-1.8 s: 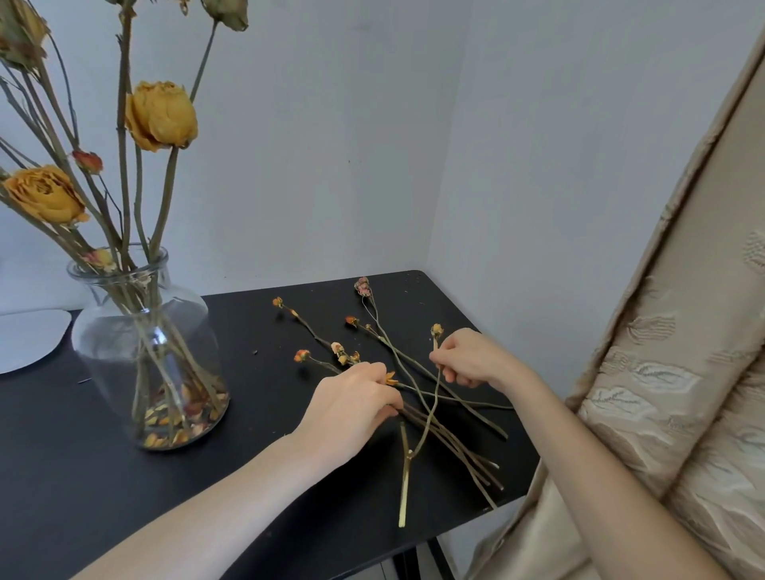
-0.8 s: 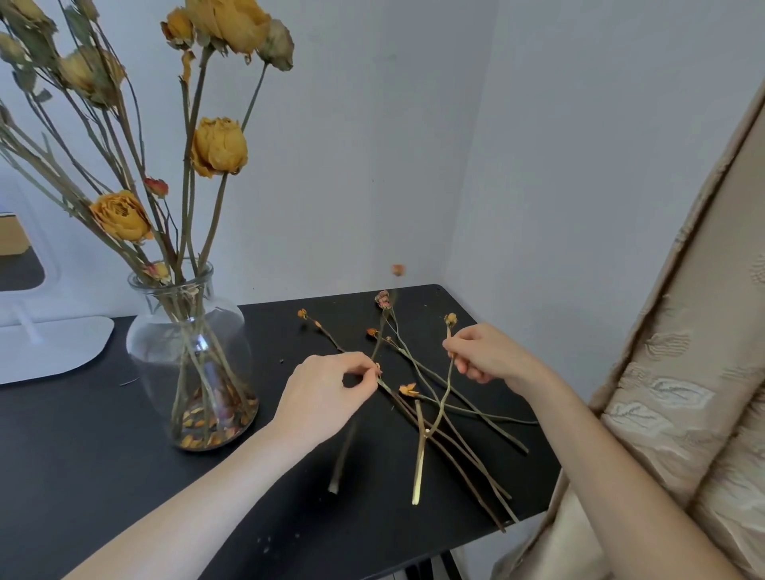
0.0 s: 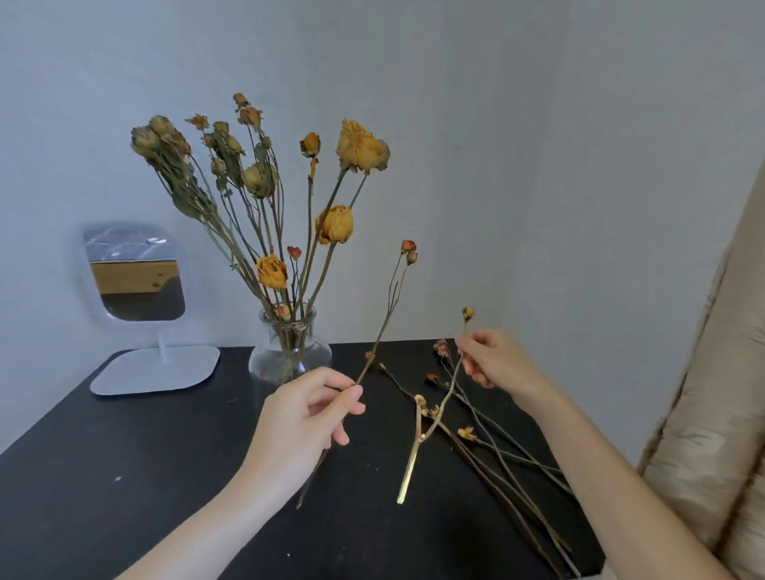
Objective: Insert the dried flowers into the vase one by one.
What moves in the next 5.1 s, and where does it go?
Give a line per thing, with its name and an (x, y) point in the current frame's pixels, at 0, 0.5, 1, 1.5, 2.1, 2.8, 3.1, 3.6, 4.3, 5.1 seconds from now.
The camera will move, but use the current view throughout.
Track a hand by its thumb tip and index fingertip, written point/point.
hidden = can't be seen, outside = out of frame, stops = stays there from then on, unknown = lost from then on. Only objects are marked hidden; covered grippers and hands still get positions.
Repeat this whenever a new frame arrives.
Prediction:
glass vase with dried roses: (288, 362) (288, 362) (288, 362) (288, 362) (288, 362) (291, 395) (283, 396) (281, 399) stops
dried stem with two red buds: (361, 377) (175, 219) (218, 195) (262, 271) (277, 307) hidden hidden hidden hidden hidden
dried flower with forked stem: (442, 404) (363, 308) (361, 299) (370, 302) (369, 299) (424, 228) (409, 229) (375, 236) (347, 236) (303, 257)
left hand: (356, 387)/(359, 395) (205, 262)/(201, 259) (242, 226)/(241, 222) (270, 243)/(269, 251) (269, 246)/(263, 239) (316, 332)/(277, 306) (300, 346)/(288, 316) (296, 344)/(269, 305) (305, 340)/(272, 307) (304, 342)/(274, 315)
right hand: (454, 336)/(454, 354) (387, 250)/(380, 260) (386, 243)/(380, 251) (391, 251)/(387, 257) (391, 246)/(386, 252) (454, 194)/(443, 204) (444, 197)/(432, 208) (407, 204)/(395, 215) (379, 207)/(366, 212) (306, 217)/(310, 222)

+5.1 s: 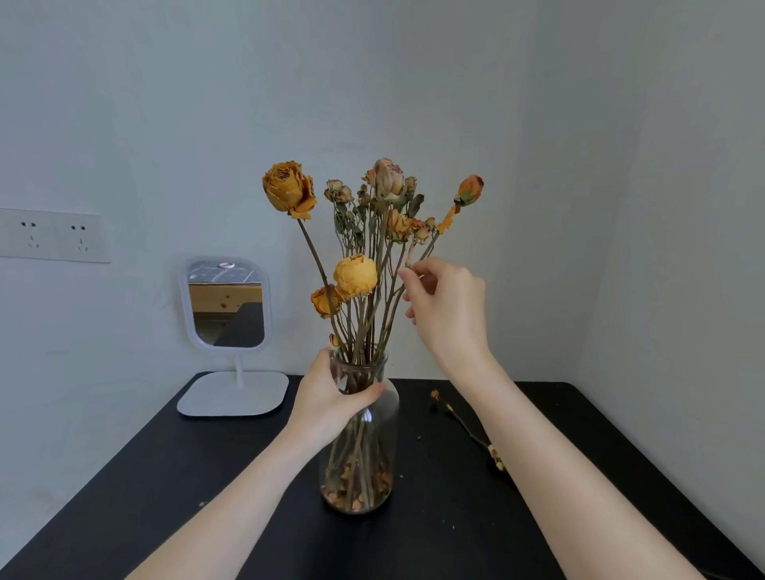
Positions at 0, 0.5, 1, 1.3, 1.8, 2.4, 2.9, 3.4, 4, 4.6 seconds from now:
dried flower with forked stem: (394, 299) (367, 317) (360, 337) (354, 347) (362, 366) stops
dried stem with pale yellow buds: (563, 525) (563, 525) (563, 525) (563, 525) (563, 525) (563, 525) (563, 525) (607, 552) (562, 549) (538, 537)
long dried stem with pink buds: (571, 481) (571, 481) (571, 481) (571, 481) (571, 481) (571, 481) (571, 481) (620, 507) (635, 488) (634, 473)
left hand: (388, 383)/(359, 353) (381, 387)/(357, 349) (376, 390)/(356, 349) (380, 390)/(355, 353) (378, 394)/(337, 345) (502, 486)/(496, 481) (528, 469)/(511, 489) (520, 475)/(507, 488) (527, 472)/(512, 478) (504, 435)/(508, 451)
right hand: (403, 262)/(403, 265) (372, 277)/(377, 289) (357, 318)/(363, 327) (351, 332)/(358, 344) (397, 340)/(400, 343) (558, 440)/(561, 444) (587, 519)/(588, 515) (570, 490)/(573, 501) (578, 463)/(581, 475) (580, 443)/(583, 458)

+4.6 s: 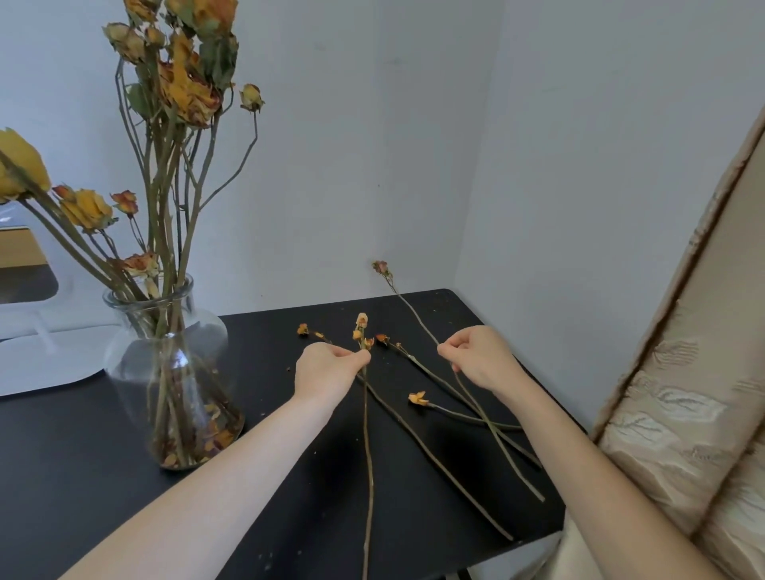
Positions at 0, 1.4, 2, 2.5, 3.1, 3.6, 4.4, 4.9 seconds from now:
glass vase with dried roses: (174, 380) (174, 380) (174, 380) (174, 380) (174, 380) (174, 380) (199, 388) (197, 390)
dried stem with pale yellow buds: (368, 454) hidden outside (69, 174) (138, 267) (154, 298) hidden hidden
long dried stem with pink buds: (454, 373) (315, 319) (309, 315) (315, 310) (308, 318) (299, 308) (293, 165) (342, 70)
right hand: (439, 345)/(440, 359) (330, 281)/(332, 280) (322, 280)/(325, 280) (324, 280)/(327, 279) (315, 283)/(314, 286) (310, 280)/(309, 280) (304, 199)/(296, 200) (327, 153)/(308, 158)

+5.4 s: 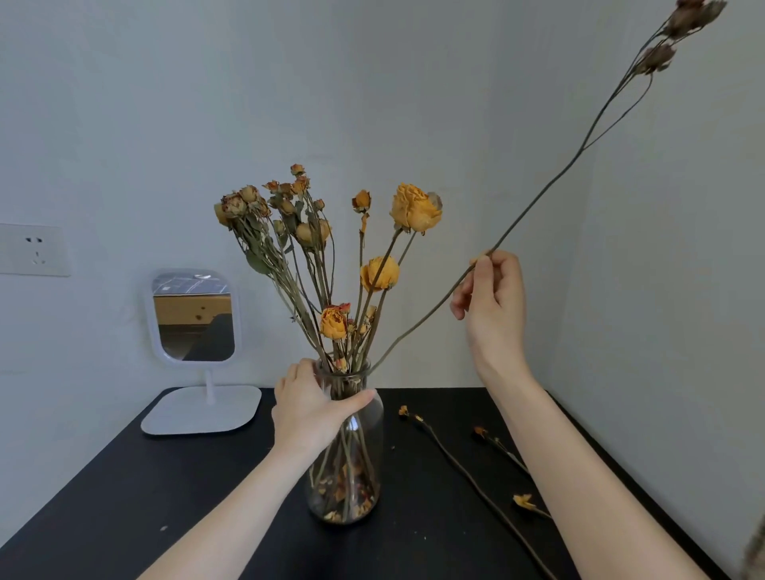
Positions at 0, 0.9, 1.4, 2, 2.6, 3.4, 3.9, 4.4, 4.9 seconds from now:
long dried stem with pink buds: (544, 191) (401, 246) (393, 300) (385, 309) (392, 302) stops
long dried stem with small orange bud: (475, 487) (475, 487) (475, 487) (475, 487) (475, 487) (475, 487) (513, 491) (509, 498) (507, 484)
dried stem with dark red bud: (514, 458) (514, 458) (514, 458) (514, 458) (514, 458) (514, 458) (630, 455) (633, 443) (627, 424)
left hand: (374, 385)/(330, 366) (374, 385)/(325, 368) (374, 385)/(326, 366) (368, 395)/(345, 361) (350, 398)/(310, 377) (472, 451)/(453, 458) (456, 456)/(450, 469) (467, 446)/(465, 466) (466, 426)/(468, 445)
right hand: (481, 258)/(470, 262) (376, 314)/(372, 323) (360, 325)/(358, 335) (362, 335)/(363, 344) (412, 351)/(410, 348) (537, 475)/(544, 476) (537, 483)/(540, 484) (532, 450)/(538, 453) (543, 414)/(542, 414)

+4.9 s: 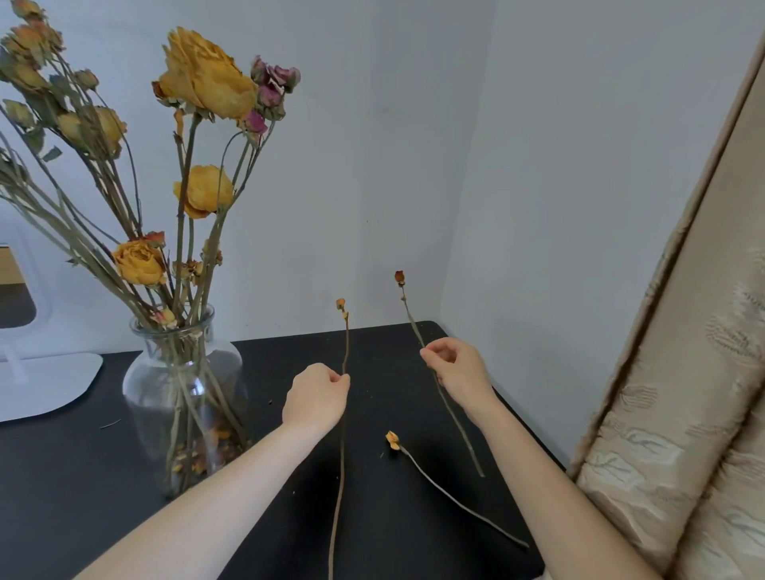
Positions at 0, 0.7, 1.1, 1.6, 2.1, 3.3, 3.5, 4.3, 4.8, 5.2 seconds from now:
glass vase with dried roses: (188, 404) (188, 404) (188, 404) (188, 404) (188, 404) (188, 404) (188, 404) (200, 421) (170, 434) (166, 436)
long dried stem with small orange bud: (343, 442) (275, 441) hidden hidden hidden (24, 295) outside hidden hidden hidden
dried stem with dark red bud: (434, 373) (388, 366) (347, 371) (290, 369) (299, 362) (296, 368) (297, 367) (294, 283) (311, 254) (316, 191)
left hand: (344, 371)/(345, 390) (331, 359)/(340, 369) (116, 322)/(141, 339) outside unknown
right hand: (421, 349)/(421, 349) (386, 326)/(387, 322) (351, 323)/(351, 317) (297, 319)/(299, 310) (303, 314)/(305, 306) (295, 323)/(297, 316) (297, 322)/(297, 315) (302, 268)/(299, 264) (320, 247)/(310, 242) (320, 198)/(307, 190)

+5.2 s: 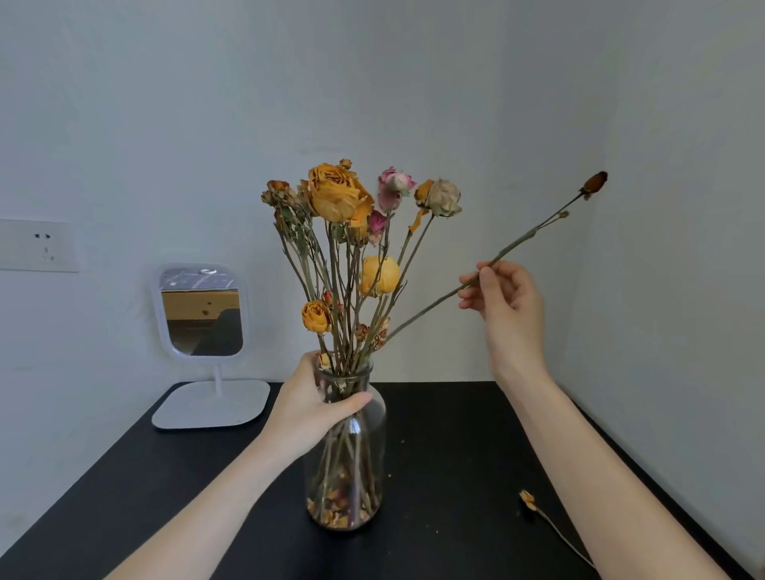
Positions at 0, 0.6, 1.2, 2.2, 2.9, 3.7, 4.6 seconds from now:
dried stem with dark red bud: (488, 265) (441, 258) (370, 318) (357, 365) (355, 367) (355, 367) hidden
short dried stem with yellow bloom: (558, 530) (558, 530) (558, 530) (558, 530) (558, 530) (537, 535) (461, 363)
left hand: (371, 393)/(340, 352) (367, 395)/(337, 349) (358, 401)/(343, 360) (356, 400)/(341, 363) (352, 396)/(335, 363) (350, 397)/(337, 365) (364, 399)/(347, 366)
right hand: (485, 269)/(477, 264) (433, 272)/(424, 270) (360, 326)/(359, 332) (353, 340)/(356, 351) (530, 538)/(546, 520) (500, 471)/(505, 483) (495, 314)/(489, 327)

